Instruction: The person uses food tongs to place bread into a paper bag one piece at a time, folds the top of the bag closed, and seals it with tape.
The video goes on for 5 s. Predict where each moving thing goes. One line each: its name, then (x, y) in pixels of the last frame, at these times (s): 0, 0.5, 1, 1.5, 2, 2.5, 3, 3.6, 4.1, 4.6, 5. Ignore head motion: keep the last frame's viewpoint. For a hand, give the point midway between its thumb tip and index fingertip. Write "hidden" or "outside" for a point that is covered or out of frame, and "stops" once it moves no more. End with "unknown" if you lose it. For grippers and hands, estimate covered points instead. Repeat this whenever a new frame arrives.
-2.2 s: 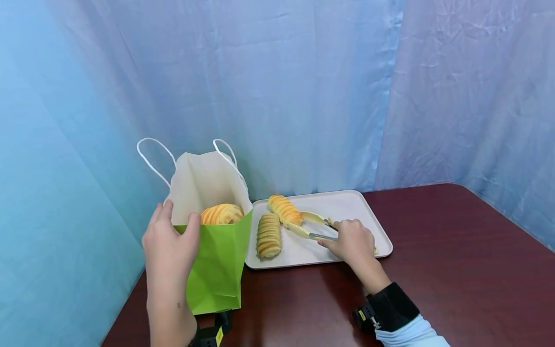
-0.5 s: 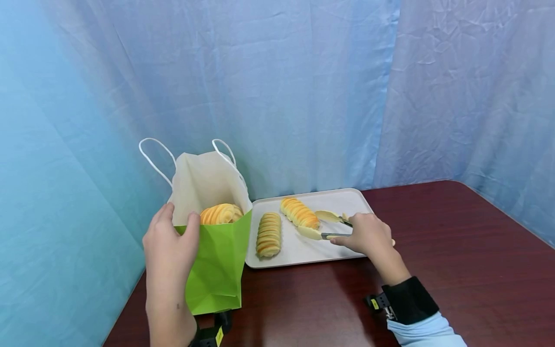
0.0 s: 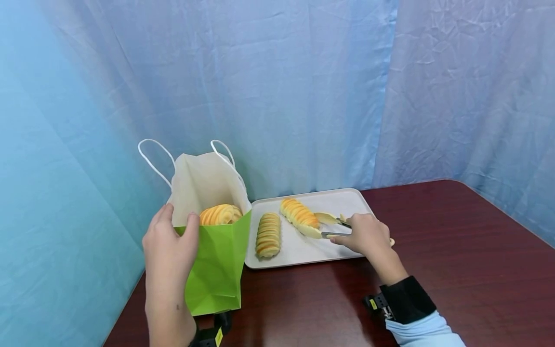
yellow-tipped metal food tongs: (336, 228) (343, 230) (338, 229) (348, 232) (340, 231) (348, 232) (343, 231) stops
orange striped bread roll: (299, 215) (303, 218) (304, 218) (308, 221) (308, 221) (310, 224) (309, 222) (310, 223) (312, 225) stops

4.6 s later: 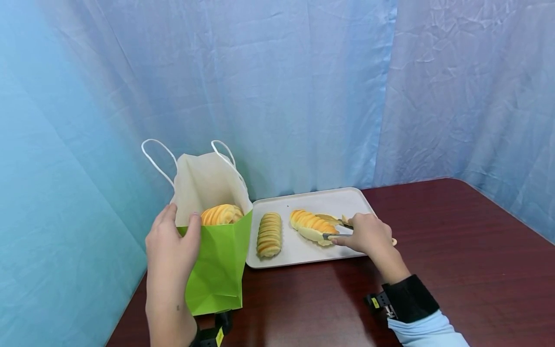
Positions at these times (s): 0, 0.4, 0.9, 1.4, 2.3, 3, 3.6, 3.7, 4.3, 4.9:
yellow-tipped metal food tongs: (338, 229) (340, 230) (341, 229) (338, 229) (338, 228) (339, 229) (339, 225) (339, 223) (339, 214) (337, 206)
orange striped bread roll: (313, 225) (315, 225) (320, 222) (321, 223) (320, 223) (318, 222) (316, 217) (315, 216) (312, 204) (311, 195)
right hand: (341, 233) (344, 238) (347, 237) (342, 238) (343, 238) (343, 237) (341, 226) (341, 225) (340, 216) (341, 209)

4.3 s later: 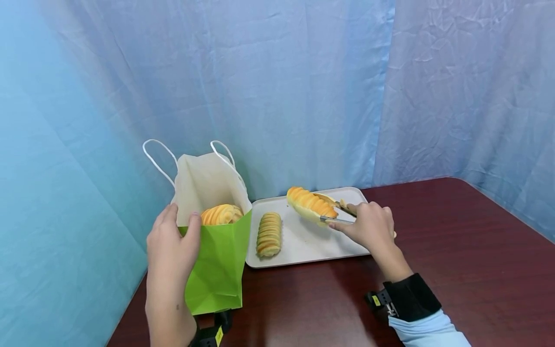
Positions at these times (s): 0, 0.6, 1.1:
yellow-tipped metal food tongs: (338, 213) (336, 206) (335, 201)
orange striped bread roll: (311, 203) (310, 194) (307, 189)
right hand: (339, 216) (340, 208) (339, 203)

